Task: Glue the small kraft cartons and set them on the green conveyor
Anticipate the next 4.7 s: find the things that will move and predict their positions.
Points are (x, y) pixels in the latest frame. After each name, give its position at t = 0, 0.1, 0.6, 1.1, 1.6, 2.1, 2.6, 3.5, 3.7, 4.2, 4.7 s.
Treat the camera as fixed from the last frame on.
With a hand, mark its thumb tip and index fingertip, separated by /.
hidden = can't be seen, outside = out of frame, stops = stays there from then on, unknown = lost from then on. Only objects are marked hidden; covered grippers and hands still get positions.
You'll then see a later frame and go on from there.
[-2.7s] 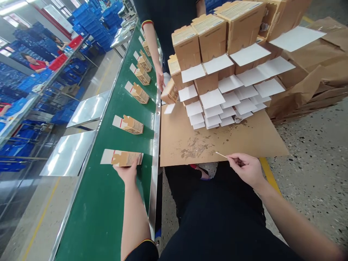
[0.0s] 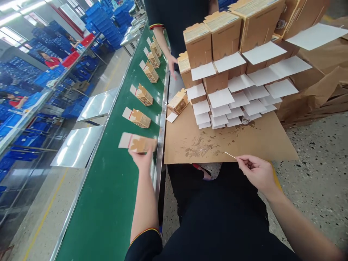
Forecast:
thin wooden glue stick: (231, 155) (229, 157) (232, 155) (249, 124) (212, 148) (209, 153) (224, 155) (240, 134) (251, 122) (200, 153) (217, 156)
small kraft carton: hidden (128, 151) (142, 91) stops
small kraft carton: (178, 103) (178, 103) (178, 103) (177, 115) (179, 135) (186, 143) (175, 140) (140, 133) stops
small kraft carton: hidden hidden hidden hidden hidden hidden (179, 105) (174, 114) (173, 116) (182, 133) (188, 139)
right hand: (234, 158)/(233, 161) (234, 159)/(233, 163) (235, 157)/(235, 160) (253, 129)/(250, 133) (219, 149)/(216, 152) (216, 156)/(213, 161) (228, 157)/(226, 161) (242, 138)/(240, 141) (250, 124)/(252, 130) (206, 155)/(204, 159) (221, 159)/(219, 163)

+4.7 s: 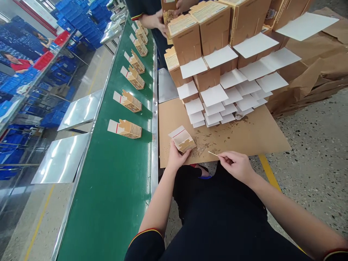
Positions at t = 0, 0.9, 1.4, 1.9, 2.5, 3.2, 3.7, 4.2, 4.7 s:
thin wooden glue stick: (214, 154) (220, 147) (247, 146) (261, 146) (244, 117) (195, 150) (204, 148) (219, 156) (212, 157)
small kraft carton: (183, 140) (123, 155) (114, 150) (117, 140) (166, 139) (174, 133) (178, 136) (151, 146) (127, 154)
left hand: (191, 149)/(179, 137) (139, 155)/(120, 155) (142, 113)/(137, 110) (122, 135)/(113, 137) (173, 142)/(164, 132) (184, 139)/(173, 134) (190, 146)/(175, 137) unknown
right hand: (219, 156)/(217, 161) (224, 149)/(224, 151) (251, 149)/(253, 151) (263, 151)/(266, 150) (248, 121)/(247, 124) (197, 151)/(198, 156) (210, 151)/(208, 156) (225, 158)/(223, 161) (216, 158)/(217, 162)

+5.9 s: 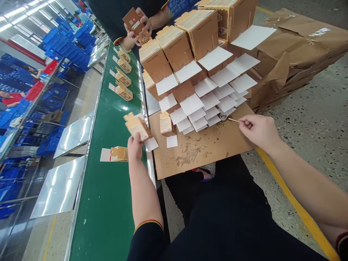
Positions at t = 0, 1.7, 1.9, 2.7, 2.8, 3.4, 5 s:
thin wooden glue stick: (234, 120) (212, 158) (212, 155) (226, 115) (229, 118) (186, 163) (222, 133)
small kraft carton: (138, 128) (154, 167) (113, 186) (107, 174) stops
small kraft carton: hidden (156, 127) (156, 127) (155, 125) (152, 131) (162, 151) (110, 156)
left hand: (141, 131)/(142, 132) (170, 166)/(157, 162) (139, 173)/(117, 178) (157, 126)/(155, 126) (156, 133)/(153, 131) (175, 157)/(163, 149) (152, 122)/(150, 123)
right hand: (239, 124)/(237, 127) (217, 159)/(218, 162) (216, 155)/(218, 159) (226, 115)/(233, 122) (229, 121)/(231, 126) (190, 164)/(192, 170) (227, 134)/(227, 137)

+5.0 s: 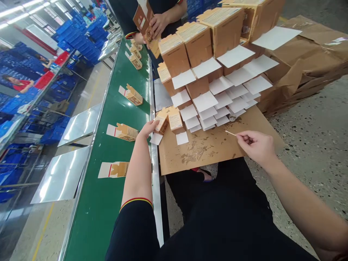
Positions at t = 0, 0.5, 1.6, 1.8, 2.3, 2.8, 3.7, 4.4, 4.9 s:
thin wooden glue stick: (231, 133) (238, 117) (212, 164) (220, 160) (229, 154) (242, 130) (195, 156) (217, 157) (222, 152)
small kraft carton: (176, 120) (176, 120) (176, 120) (176, 120) (176, 120) (181, 132) (176, 142) (166, 153) (119, 171)
small kraft carton: (160, 123) (167, 146) (177, 154) (129, 171) (129, 110) stops
left hand: (159, 117)/(157, 118) (172, 153)/(166, 143) (188, 158)/(174, 151) (149, 162)/(129, 164) (133, 169)/(125, 169) (183, 134)/(182, 131) (182, 147)/(171, 139) (178, 157)/(166, 151) (131, 178)/(108, 187)
right hand: (236, 135)/(235, 138) (236, 119)/(240, 125) (219, 165)/(219, 170) (224, 161)/(224, 164) (234, 155)/(234, 158) (247, 132)/(246, 135) (198, 157)/(200, 164) (221, 158)/(222, 162) (227, 155)/(227, 157)

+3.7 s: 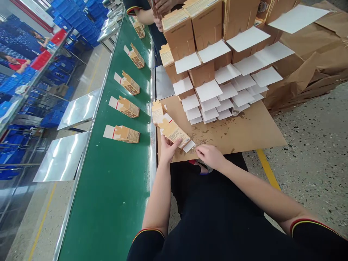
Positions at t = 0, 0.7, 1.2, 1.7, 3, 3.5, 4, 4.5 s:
thin wooden glue stick: (194, 149) (215, 151) (220, 146) (237, 136) (214, 154) (218, 153) (228, 145) (236, 125)
small kraft carton: (175, 133) (164, 143) (115, 157) stops
small kraft carton: (158, 113) (158, 113) (158, 113) hidden (185, 142) (129, 155) (119, 145) (119, 145)
small kraft carton: hidden hidden hidden hidden (174, 110) (174, 110) (174, 110) (166, 114)
left hand: (181, 138)/(171, 131) (176, 149)/(165, 142) (129, 166)/(106, 173) unknown
right hand: (197, 150)/(197, 157) (219, 153)/(219, 157) (225, 149)/(225, 152) (241, 137)/(240, 140) (220, 157)/(217, 161) (224, 155)/(223, 159) (232, 147)/(231, 149) (241, 128)/(239, 130)

